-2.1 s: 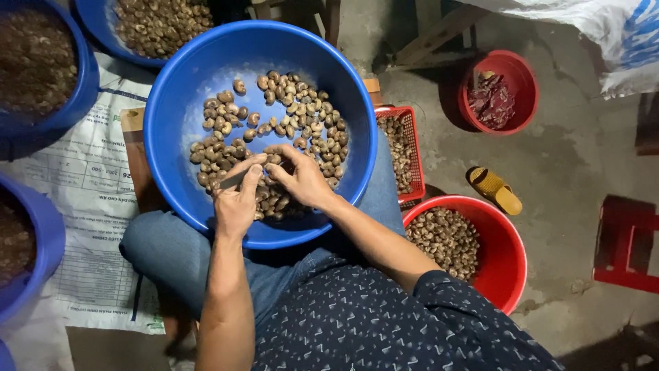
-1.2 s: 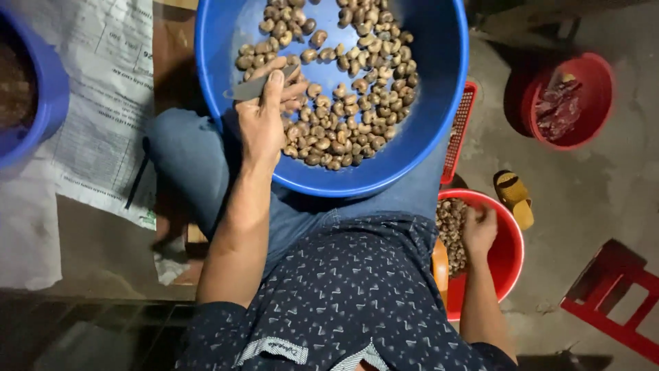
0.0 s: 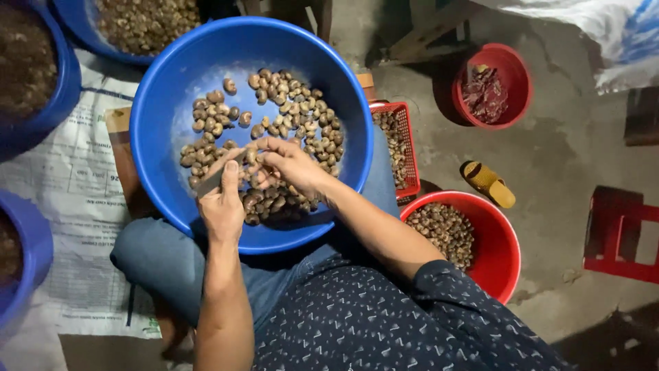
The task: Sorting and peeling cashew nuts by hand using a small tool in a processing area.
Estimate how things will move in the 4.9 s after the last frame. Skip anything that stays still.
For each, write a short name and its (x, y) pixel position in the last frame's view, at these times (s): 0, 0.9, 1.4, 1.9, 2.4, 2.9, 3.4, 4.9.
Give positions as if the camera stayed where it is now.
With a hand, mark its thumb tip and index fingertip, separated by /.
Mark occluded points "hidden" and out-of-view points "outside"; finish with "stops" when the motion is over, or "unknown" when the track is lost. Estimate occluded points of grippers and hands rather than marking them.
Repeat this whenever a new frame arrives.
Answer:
small peeling knife: (217, 177) (219, 182) (218, 184) (219, 184) (222, 184) (221, 183) (192, 181) (172, 178)
cashew nut: (253, 156) (255, 163) (254, 162) (258, 164) (258, 163) (268, 166) hidden hidden
left hand: (228, 163)/(235, 151) (231, 169)/(241, 156) (233, 169)/(242, 157) (233, 169)/(243, 157) (237, 170)/(247, 158) (233, 169)/(244, 159) (201, 163)/(206, 152) (174, 164)/(183, 149)
right hand: (263, 154)/(250, 148) (263, 163)/(257, 152) (262, 164)/(256, 155) (263, 166)/(262, 152) (264, 168)/(265, 150) (274, 170)/(275, 144) (428, 194)/(435, 190) (227, 146)/(229, 134)

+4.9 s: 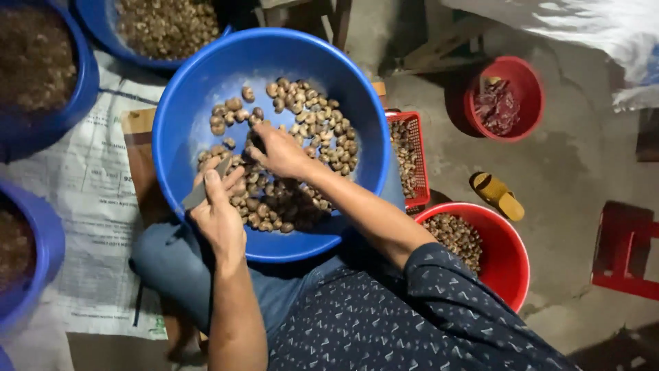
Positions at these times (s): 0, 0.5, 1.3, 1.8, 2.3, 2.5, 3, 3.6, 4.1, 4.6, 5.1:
large blue plastic basin: (272, 144) (272, 144) (272, 144) (272, 144) (272, 144) (272, 144) (272, 144) (296, 139) (297, 141) (308, 136) (303, 144)
small peeling knife: (205, 185) (227, 191) (228, 190) (226, 188) (225, 194) (225, 193) (227, 190) (212, 190) (214, 196) (221, 210) (235, 221)
red rectangular mesh basket: (405, 160) (405, 160) (405, 160) (405, 160) (405, 160) (405, 160) (405, 160) (405, 160) (405, 160) (405, 160) (424, 148)
left hand: (208, 172)/(215, 156) (225, 171)/(235, 156) (236, 175)/(248, 160) (231, 178)/(242, 162) (240, 176)/(248, 161) (238, 177)/(247, 162) (235, 178)/(247, 165) (218, 176)/(221, 167) (223, 181)/(224, 174) (231, 192)/(231, 186) (245, 206)/(237, 193)
right hand: (252, 152)/(255, 139) (268, 170)/(268, 159) (263, 170)/(262, 153) (262, 171)/(260, 157) (257, 176)/(255, 153) (260, 175)/(255, 159) (340, 163)/(330, 148) (446, 241)/(454, 239) (441, 242)/(447, 242) (432, 194)/(437, 187) (395, 152)/(398, 138)

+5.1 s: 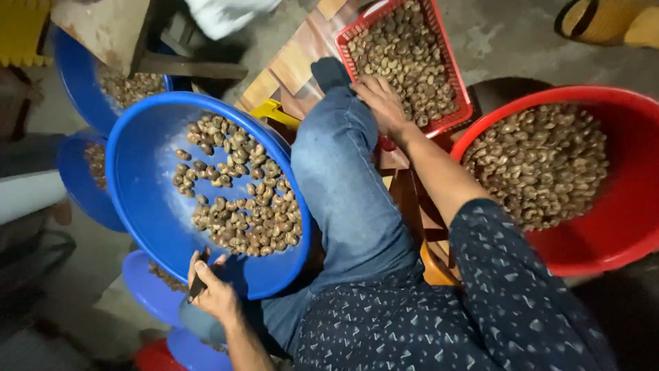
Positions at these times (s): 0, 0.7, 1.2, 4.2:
large blue plastic basin: (208, 195) (208, 191) (202, 184) (241, 98)
small peeling knife: (200, 280) (216, 257) (220, 235) hidden
red rectangular mesh basket: (405, 64) (409, 63) (407, 52) outside
left hand: (199, 267)/(198, 254) (225, 245)/(224, 239) (227, 224)/(223, 216) unknown
right hand: (358, 102)/(352, 84) (338, 89)/(332, 76) (332, 97)/(322, 78) unknown

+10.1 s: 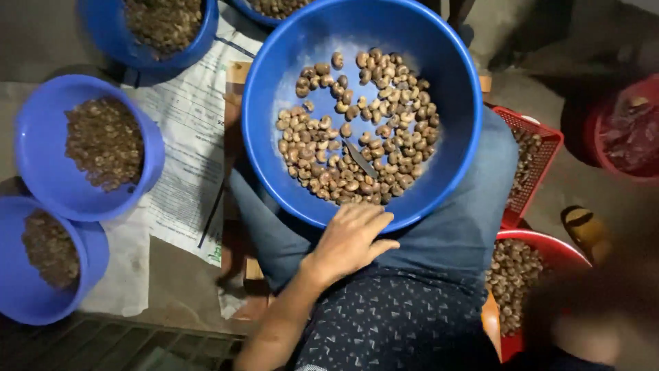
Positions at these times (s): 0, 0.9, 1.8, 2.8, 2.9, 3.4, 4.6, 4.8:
small peeling knife: (359, 159) hidden hidden (302, 147) (305, 152) (312, 150) (321, 151) (321, 151)
left hand: (396, 244)/(394, 214) (357, 158)/(357, 157) (328, 160)/(331, 151) (315, 143)/(321, 137) (320, 147)/(324, 142) (324, 143)/(337, 139) (342, 145)/(348, 140) (340, 144)/(345, 138)
right hand: (540, 92)/(545, 69) (386, 135)/(388, 125) (380, 141)/(383, 133) (368, 142)/(365, 134) (368, 148)/(365, 139) (363, 152)/(365, 147) (361, 149)/(367, 133) (359, 150)/(366, 134)

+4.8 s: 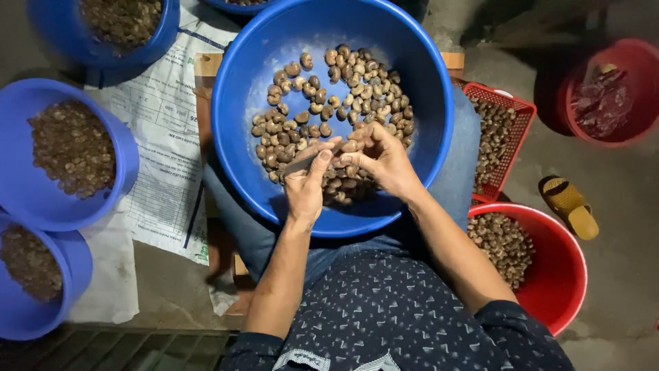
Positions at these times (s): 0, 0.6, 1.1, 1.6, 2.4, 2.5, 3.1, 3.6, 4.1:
large blue plastic basin: (333, 115) (333, 115) (333, 115) (333, 115) (333, 115) (333, 115) (333, 115) (348, 139) (373, 168)
small peeling knife: (308, 161) (298, 157) (295, 157) (299, 149) (308, 153) (301, 156) (201, 197) (222, 186) hidden
cashew nut: (348, 147) (503, 131) hidden hidden hidden hidden hidden hidden hidden
left hand: (327, 152)/(331, 145) (310, 146)/(317, 142) (309, 148)/(316, 139) (320, 134)/(323, 129) (324, 146)/(331, 136) (317, 146)/(324, 137) (215, 183)/(220, 184) (239, 184)/(240, 198) (244, 199)/(240, 214)
right hand: (347, 155)/(352, 139) (500, 136)/(519, 123) (367, 130)/(367, 115) (345, 137)/(344, 132) (346, 140)/(345, 131) (367, 136)/(362, 120) (513, 146)/(521, 145) (434, 138)/(445, 128) (479, 167)/(483, 152)

